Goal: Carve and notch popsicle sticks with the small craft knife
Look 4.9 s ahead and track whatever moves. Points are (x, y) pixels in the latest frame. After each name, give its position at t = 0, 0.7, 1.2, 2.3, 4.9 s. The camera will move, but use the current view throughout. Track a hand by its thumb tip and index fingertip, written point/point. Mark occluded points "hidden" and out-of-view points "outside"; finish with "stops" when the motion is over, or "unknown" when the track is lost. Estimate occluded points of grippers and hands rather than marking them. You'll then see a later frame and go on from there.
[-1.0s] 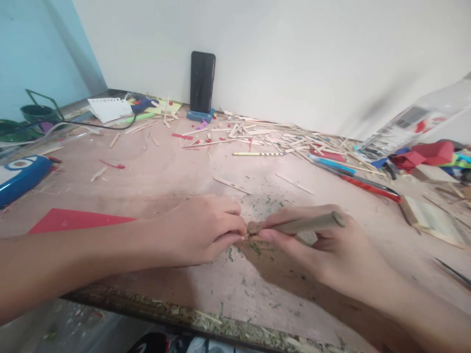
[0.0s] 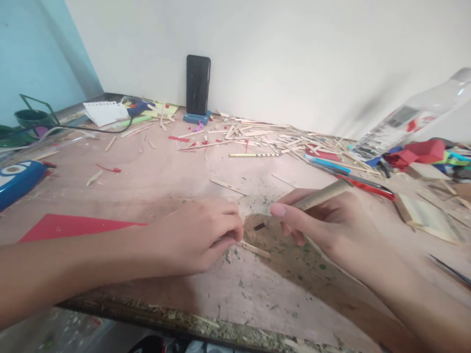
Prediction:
wooden-handled craft knife: (302, 204) (282, 221) (287, 236) (266, 231) hidden
notched popsicle stick: (246, 246) (241, 261) (241, 263) (243, 265) hidden
right hand: (264, 206)/(277, 226) (255, 229)/(262, 238) (253, 245)/(254, 254) (252, 215)/(257, 244) unknown

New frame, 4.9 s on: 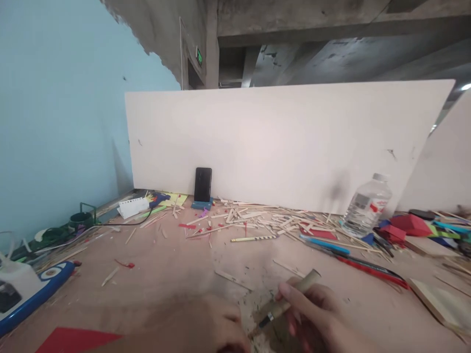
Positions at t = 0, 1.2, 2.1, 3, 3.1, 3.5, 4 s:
notched popsicle stick: hidden outside outside outside outside (236, 351) outside
left hand: outside (234, 345)/outside (234, 342)/outside outside outside (226, 316)/(234, 328) (233, 340)/outside

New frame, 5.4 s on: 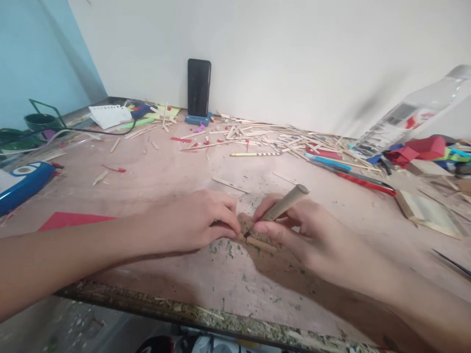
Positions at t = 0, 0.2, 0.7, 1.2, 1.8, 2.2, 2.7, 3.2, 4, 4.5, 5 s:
wooden-handled craft knife: (275, 211) (274, 206) (280, 197) (276, 208) (276, 207) (277, 209) (277, 209) (280, 215) (283, 212) (280, 215) (272, 203)
right hand: (252, 226)/(252, 228) (251, 222)/(251, 226) (257, 204)/(261, 219) (251, 224)/(253, 229) (252, 222)/(253, 229) (253, 223)/(253, 230) (252, 222)/(252, 229) (252, 230)/(252, 242) (253, 230)/(255, 233) (250, 231)/(256, 240) (247, 218)/(258, 231)

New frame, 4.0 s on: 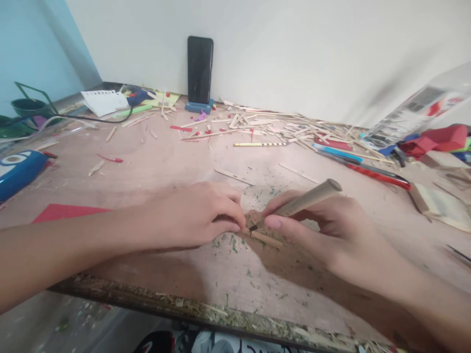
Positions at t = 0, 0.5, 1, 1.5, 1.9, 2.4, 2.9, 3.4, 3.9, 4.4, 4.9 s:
wooden-handled craft knife: (294, 206) (291, 208) (282, 196) (292, 200) (313, 189) (315, 212) (307, 219) (309, 226) (294, 213) (306, 210) (307, 218)
notched popsicle stick: (252, 233) (252, 234) (253, 233) (253, 233) (253, 230) (251, 240) (251, 241) (251, 242) (251, 241) (252, 242) (251, 247)
right hand: (260, 225)/(262, 227) (257, 225)/(263, 235) (254, 211)/(265, 226) (267, 214)/(268, 226) (276, 200)/(275, 206) (276, 224)/(277, 224) (276, 236)/(272, 235) (271, 250)/(262, 238) (271, 227)/(266, 223) (278, 224)/(275, 222) (278, 242)/(271, 233)

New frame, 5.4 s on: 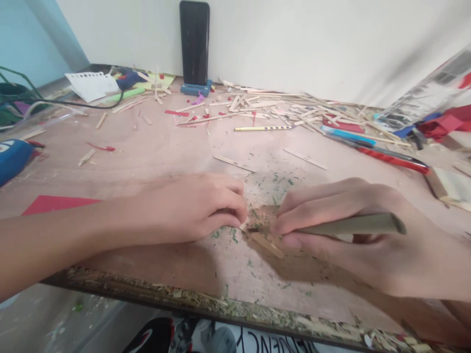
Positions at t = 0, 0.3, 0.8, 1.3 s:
wooden-handled craft knife: (327, 227) (302, 201) (326, 187) (318, 194)
right hand: (285, 248)/(278, 249) (276, 223)/(267, 218) (291, 200)/(292, 205) (282, 205)/(280, 207)

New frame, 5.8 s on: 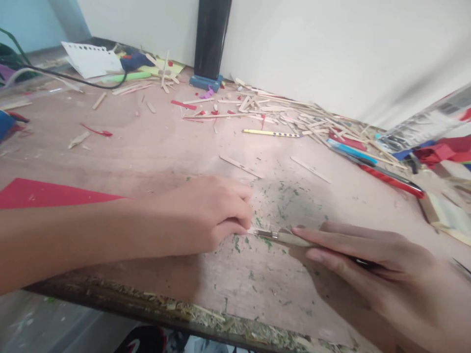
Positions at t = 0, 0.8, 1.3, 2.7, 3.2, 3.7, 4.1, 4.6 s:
right hand: (314, 244)/(289, 239) (321, 246)/(288, 236) (314, 238)/(292, 226) (306, 243)/(289, 234) (320, 245)/(294, 238) unknown

